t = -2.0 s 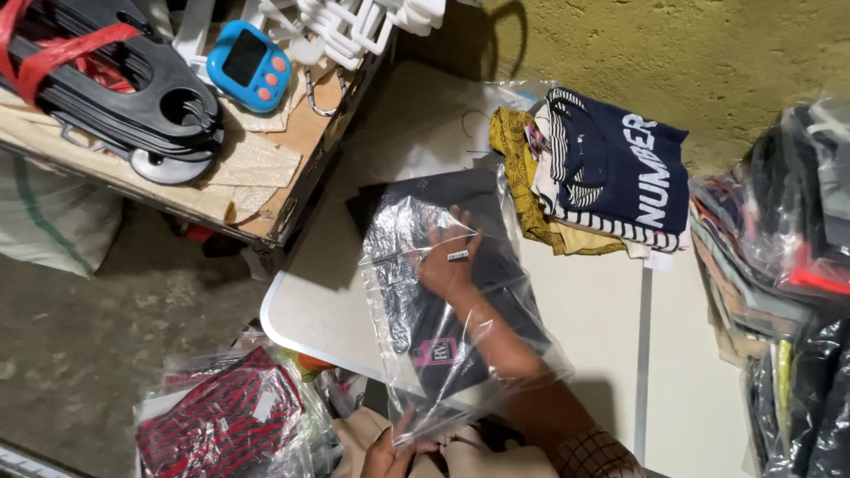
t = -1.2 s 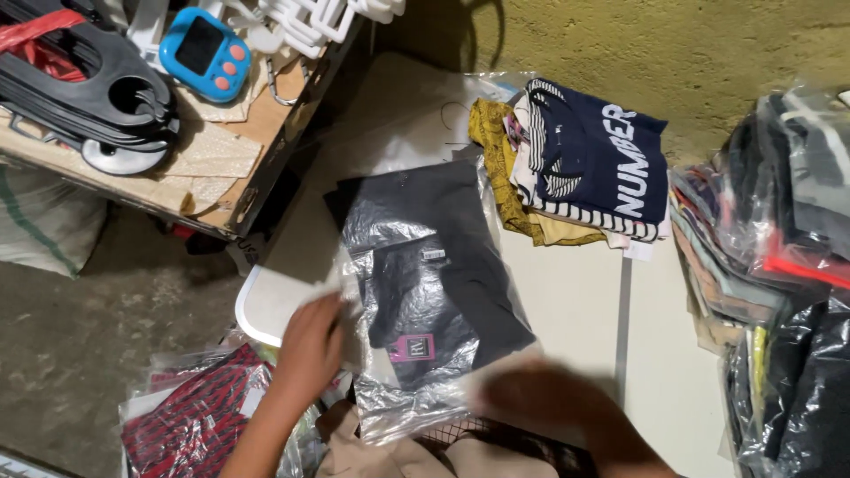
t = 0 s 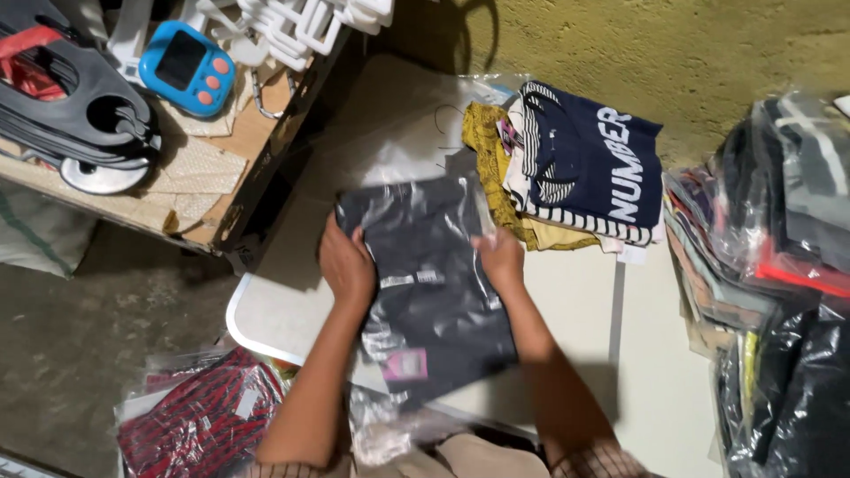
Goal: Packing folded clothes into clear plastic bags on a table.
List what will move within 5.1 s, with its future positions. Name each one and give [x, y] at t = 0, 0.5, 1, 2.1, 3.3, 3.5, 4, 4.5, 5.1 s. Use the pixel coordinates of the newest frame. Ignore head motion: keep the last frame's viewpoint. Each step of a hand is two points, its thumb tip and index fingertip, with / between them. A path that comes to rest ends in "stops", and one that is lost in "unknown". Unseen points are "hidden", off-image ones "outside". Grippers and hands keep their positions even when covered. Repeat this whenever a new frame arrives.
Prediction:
dark folded shirt in clear plastic bag: [425, 289] [415, 244] [406, 253] [390, 278] [393, 270] [393, 269] [389, 275] [387, 278] [388, 285]
left hand: [359, 231]/[330, 213] [423, 333]/[406, 291] [363, 400]/[362, 373] [458, 388]/[455, 379] [474, 373]/[464, 373] [475, 372]/[467, 371] [452, 375]/[461, 369] [464, 381]/[459, 378] [464, 382]/[458, 381]
right hand: [475, 238]/[488, 238] [444, 331]/[453, 291] [496, 368]/[498, 347] [484, 371]/[485, 369] [480, 369]/[484, 370] [480, 369]/[485, 370] [483, 373]/[484, 368] [482, 371]/[482, 368] [482, 385]/[476, 382]

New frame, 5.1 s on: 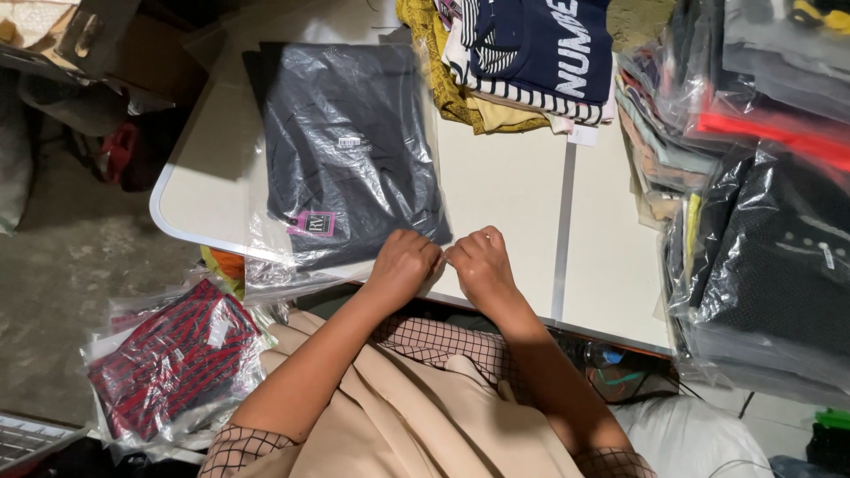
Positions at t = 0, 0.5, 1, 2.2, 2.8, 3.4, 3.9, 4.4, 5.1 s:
dark folded shirt in clear plastic bag: [351, 157] [350, 158] [352, 158] [361, 161] stops
left hand: [438, 258]/[432, 258] [438, 260]/[431, 261] [419, 263]/[415, 261] [410, 267]/[408, 265] [403, 269]/[403, 266] [399, 270]/[392, 274] [381, 274]/[377, 273] [384, 272]/[378, 276] [371, 278]/[366, 278]
right hand: [455, 257]/[449, 255] [454, 257]/[450, 257] [441, 259]/[440, 253] [434, 261]/[425, 258] [436, 259]/[427, 256] [416, 266]/[409, 260] [419, 264]/[417, 261] [406, 265]/[397, 264] [382, 284]/[383, 270]

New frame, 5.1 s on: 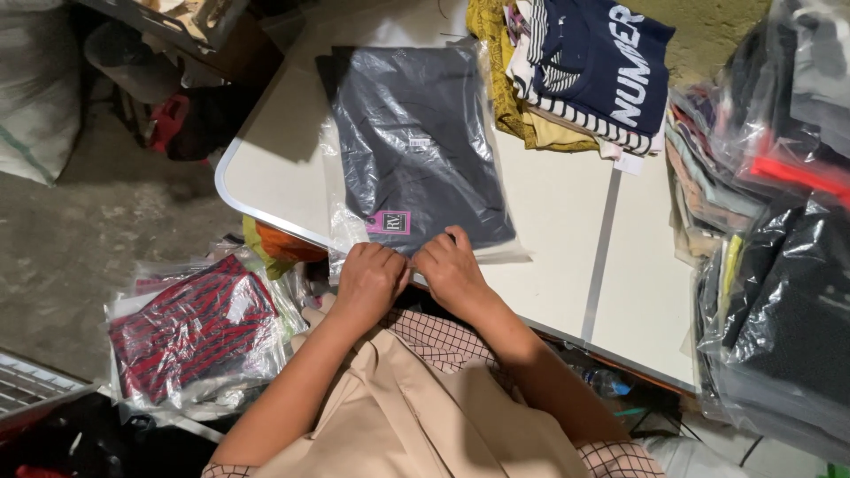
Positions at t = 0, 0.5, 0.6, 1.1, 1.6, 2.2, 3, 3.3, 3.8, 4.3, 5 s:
left hand: [405, 268]/[400, 267] [395, 270]/[391, 267] [390, 269]/[386, 268] stops
right hand: [413, 276]/[417, 263] [427, 266]/[425, 261] [436, 266]/[429, 263] [416, 265]/[409, 264] [413, 267]/[409, 256] [406, 263]/[401, 264] [410, 267]/[409, 265] [407, 266]/[405, 260] stops

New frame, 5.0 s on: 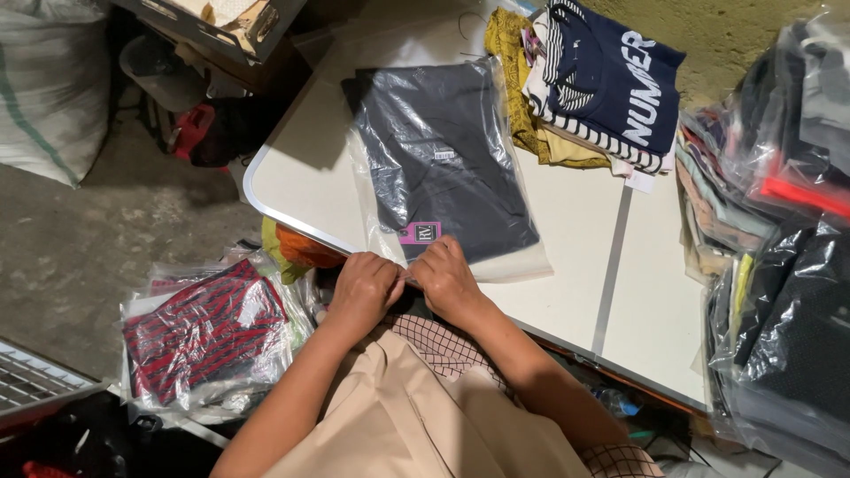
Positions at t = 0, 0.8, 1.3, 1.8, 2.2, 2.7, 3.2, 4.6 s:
dark folded shirt in clear plastic bag: [445, 167] [448, 167] [448, 167] [447, 167] [444, 166] [436, 173] [433, 178] [409, 248]
left hand: [401, 280]/[395, 275] [393, 281]/[388, 274] [389, 280]/[384, 276] [393, 280]/[387, 274] [376, 291]/[378, 288] [362, 292]/[358, 293] [363, 305]/[360, 305] [315, 298]/[302, 287]
right hand: [415, 274]/[413, 272] [409, 274]/[409, 272] [415, 273]/[412, 274] [406, 277]/[403, 275] [405, 288]/[404, 283] [481, 278]/[479, 272] [538, 263]/[540, 260] [525, 247]/[520, 244]

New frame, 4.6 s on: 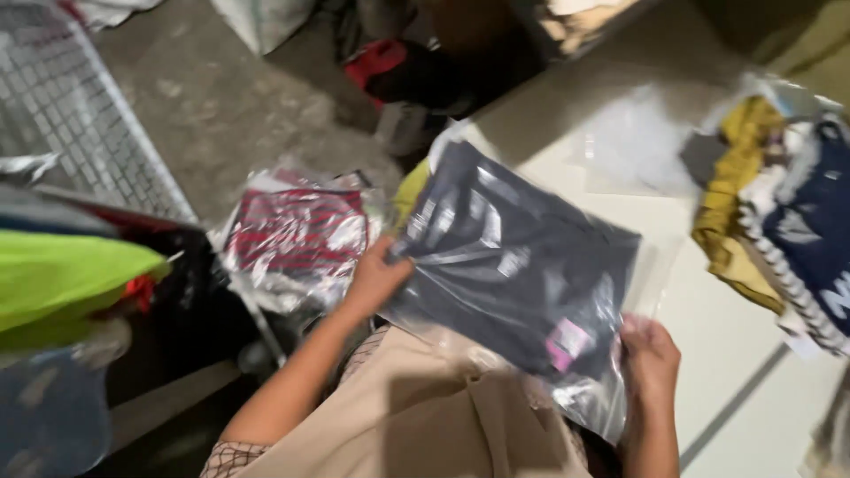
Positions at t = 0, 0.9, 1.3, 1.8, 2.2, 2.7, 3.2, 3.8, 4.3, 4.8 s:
dark folded shirt in clear plastic bag: [518, 266] [304, 234] [342, 224] stops
navy shirt with NUMBER print: [813, 226] [813, 226] [821, 241] [749, 239] [771, 245] [792, 267] [719, 312] [654, 357] [572, 307] [588, 329]
left hand: [410, 262]/[403, 245] [347, 260]/[347, 252] [575, 276]/[590, 266] [632, 282]/[647, 261] [639, 277]/[654, 255] [646, 270]/[660, 251] [635, 265]/[647, 252] [606, 267]/[611, 251] [526, 249]/[520, 224] [564, 244]/[578, 210]
right hand: [626, 326]/[622, 320] [490, 255]/[485, 245] [740, 305]/[748, 296] [776, 320]/[791, 338] [822, 331]/[842, 333] [801, 376]/[835, 379] [698, 414]/[698, 400] [585, 414]/[620, 390] [556, 292]/[556, 280] [627, 358]/[646, 353]

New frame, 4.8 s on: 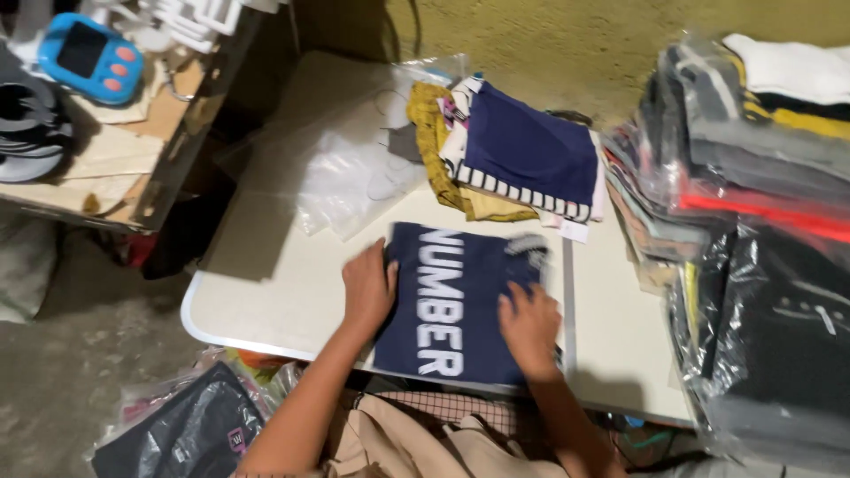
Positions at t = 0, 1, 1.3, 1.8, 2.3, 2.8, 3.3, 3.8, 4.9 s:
navy shirt with NUMBER print: [462, 305] [516, 308] [516, 308] [516, 308] [516, 308] [516, 308] [516, 308] [516, 308] [531, 316]
plain navy folded garment: [531, 149] [531, 149] [526, 156] [522, 162] [536, 148] [709, 35] [806, 120] [829, 92] [775, 100]
empty clear plastic bag: hidden [364, 296] [375, 297] [370, 289] [367, 285] [368, 279] [368, 279] [390, 288] [382, 297]
left hand: [390, 266]/[376, 235] [430, 347]/[427, 343] [433, 347]/[429, 336] [424, 352]/[422, 341] [420, 348]/[419, 338] [415, 343]/[411, 339] [413, 343]/[410, 335] [447, 338]/[444, 331] [352, 310]/[319, 290]
right hand: [505, 300]/[513, 284] [570, 264]/[575, 268] [570, 195]/[580, 199] [568, 187]/[571, 198] [581, 153]/[570, 151] outside outside outside [477, 345]/[487, 317]

